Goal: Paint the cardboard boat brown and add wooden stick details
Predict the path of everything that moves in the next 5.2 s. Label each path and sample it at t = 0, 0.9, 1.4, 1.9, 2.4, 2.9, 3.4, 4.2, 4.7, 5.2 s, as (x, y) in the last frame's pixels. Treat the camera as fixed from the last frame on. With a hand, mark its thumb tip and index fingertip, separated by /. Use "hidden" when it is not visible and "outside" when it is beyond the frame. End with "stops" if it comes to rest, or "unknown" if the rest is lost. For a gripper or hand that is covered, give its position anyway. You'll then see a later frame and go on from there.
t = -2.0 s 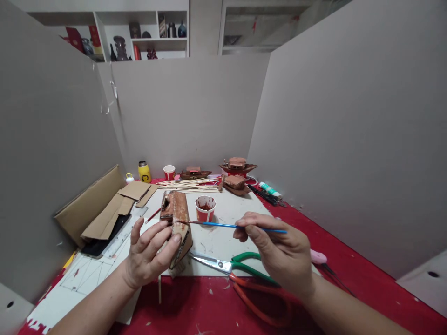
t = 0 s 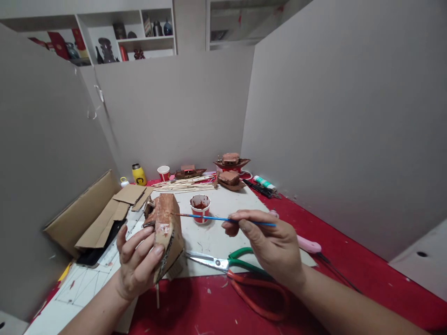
cardboard boat with partly painted hull: (167, 232) (163, 229) (158, 227) (157, 227) (158, 223) (162, 226) (162, 228) (160, 229) stops
blue paintbrush: (222, 219) (220, 211) (211, 198) (211, 196) (231, 192) (219, 226) (215, 227) (222, 221) (207, 214) (206, 210)
left hand: (162, 247)/(163, 255) (164, 244)/(151, 242) (163, 239)/(145, 229) (162, 239)/(143, 229) (163, 235)/(147, 224) (166, 242)/(159, 237) (165, 245)/(159, 242) (163, 239)/(150, 234) (165, 244)/(142, 231) (165, 247)/(140, 230)
right hand: (240, 222)/(232, 220) (235, 211)/(229, 210) (212, 193)/(211, 198) (215, 192)/(211, 195) (236, 194)/(233, 192) (235, 229)/(232, 225) (229, 229)/(227, 225) (237, 223)/(236, 218) (222, 211)/(220, 209) (222, 208)/(221, 206)

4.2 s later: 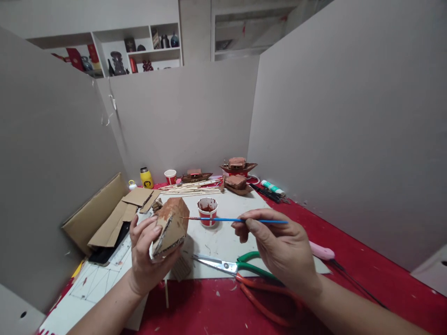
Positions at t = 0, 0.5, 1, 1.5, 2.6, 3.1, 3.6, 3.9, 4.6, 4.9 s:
cardboard boat with partly painted hull: (171, 227) (171, 228) (172, 230) (173, 228) (174, 229) (175, 229) (175, 227) (175, 227) (162, 218) (159, 216)
blue paintbrush: (233, 220) (218, 214) (217, 210) (219, 210) (219, 222) (217, 228) (220, 230) (213, 258) (236, 194) (217, 198)
left hand: (174, 239)/(163, 230) (175, 242)/(156, 227) (176, 245)/(154, 227) (177, 245)/(154, 225) (179, 246)/(157, 225) (179, 245)/(160, 225) (179, 244)/(159, 224) (178, 245)/(159, 225) (165, 229)/(138, 209) (162, 226)/(135, 208)
right hand: (247, 222)/(246, 217) (233, 210)/(230, 209) (232, 207)/(231, 206) (234, 208)/(232, 206) (233, 218)/(229, 218) (230, 225)/(227, 225) (233, 236)/(229, 231) (232, 270)/(223, 261) (240, 196)/(235, 195) (218, 195)/(216, 200)

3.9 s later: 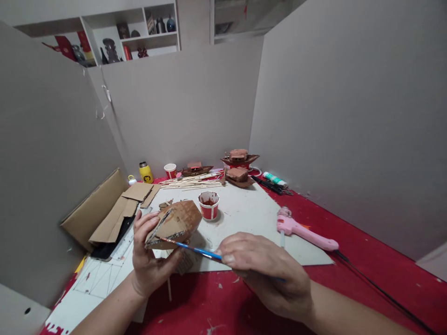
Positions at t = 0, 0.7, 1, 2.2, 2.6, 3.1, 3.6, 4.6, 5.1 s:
cardboard boat with partly painted hull: (175, 223) (161, 214) (158, 213) (169, 217) (172, 221) (170, 222) stops
blue paintbrush: (215, 257) (238, 188) (218, 191) (234, 203) (212, 214) (209, 223) (208, 238) (221, 238) (222, 238)
left hand: (179, 241)/(158, 222) (165, 225)/(136, 206) (161, 222)/(133, 205) (170, 228)/(144, 207) (175, 237)/(149, 213) (174, 240)/(149, 217) (176, 241)/(151, 220) (176, 243)/(151, 221) (178, 244)/(153, 223)
right hand: (235, 267)/(227, 261) (243, 190)/(238, 189) (219, 189)/(217, 194) (246, 205)/(244, 200) (224, 214)/(221, 211) (220, 221)/(216, 220) (217, 238)/(215, 237) (233, 239)/(230, 235) (230, 240)/(230, 235)

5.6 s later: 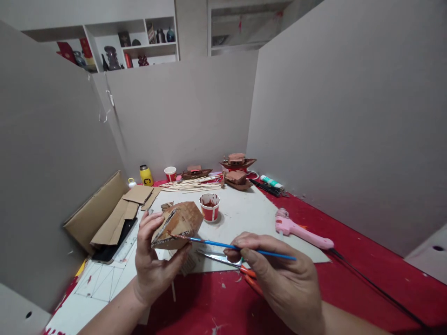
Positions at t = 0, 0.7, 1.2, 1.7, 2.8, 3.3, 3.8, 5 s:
blue paintbrush: (234, 248) (240, 242) (236, 243) (242, 232) (232, 218) (235, 216) (235, 216) (220, 227)
left hand: (183, 242)/(162, 220) (184, 244)/(159, 222) (186, 245)/(164, 223) (184, 246)/(163, 223) (180, 243)/(153, 217) (180, 243)/(155, 218) (180, 244)/(154, 219) (181, 249)/(157, 225)
right hand: (242, 251)/(242, 246) (249, 242)/(248, 239) (243, 243)/(243, 241) (251, 231)/(250, 231) (242, 210)/(239, 215) (245, 210)/(241, 214) (249, 209)/(244, 213) (238, 216)/(234, 227)

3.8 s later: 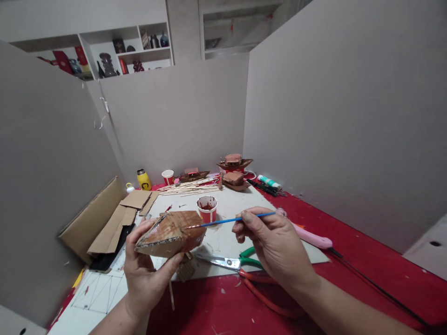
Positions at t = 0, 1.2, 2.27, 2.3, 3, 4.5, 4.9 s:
cardboard boat with partly painted hull: (172, 234) (175, 239) (174, 238) (174, 238) (173, 243) (189, 262) (183, 258)
blue paintbrush: (229, 221) (214, 232) (229, 283) (229, 282) (236, 247) (213, 215) (219, 190)
left hand: (176, 250)/(149, 226) (178, 256)/(151, 232) (181, 255)/(156, 236) (180, 255)/(155, 236) (178, 258)/(150, 241) (163, 264)/(166, 224) (157, 246)/(160, 216)
right hand: (242, 213)/(238, 217) (231, 221)/(228, 232) (242, 290)/(238, 281) (240, 296)/(234, 287) (242, 254)/(235, 250) (217, 196)/(217, 206) (217, 185)/(220, 192)

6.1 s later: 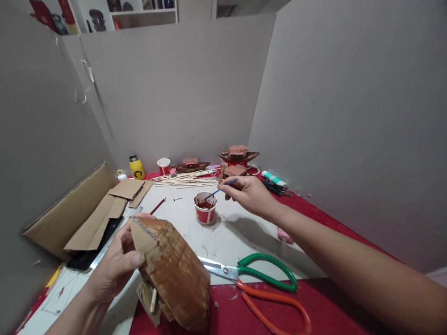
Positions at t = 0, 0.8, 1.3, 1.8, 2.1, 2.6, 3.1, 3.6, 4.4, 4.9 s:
cardboard boat with partly painted hull: (172, 270) (173, 285) (161, 304) (168, 317) (165, 313) (168, 308) (171, 308) (167, 308) (162, 292) (162, 294)
blue paintbrush: (219, 190) (232, 208) (212, 238) (196, 233) (213, 248) (214, 244) (211, 238) (212, 233) (240, 186) (207, 194)
left hand: (142, 256)/(152, 219) (137, 271)/(154, 226) (112, 284)/(143, 228) (119, 319)/(151, 241) (118, 307)/(147, 236) (125, 298)/(147, 232) (127, 297)/(149, 233) (118, 295)/(146, 231) (121, 265)/(141, 217) (124, 268)/(146, 218)
right hand: (218, 186)/(219, 192) (250, 195)/(243, 199) (227, 219)/(225, 228) (220, 214)/(215, 221) (232, 218)/(227, 228) (227, 218)/(227, 229) (226, 215)/(225, 230) (227, 210)/(227, 224) (254, 171)/(254, 187) (202, 192)/(207, 200)

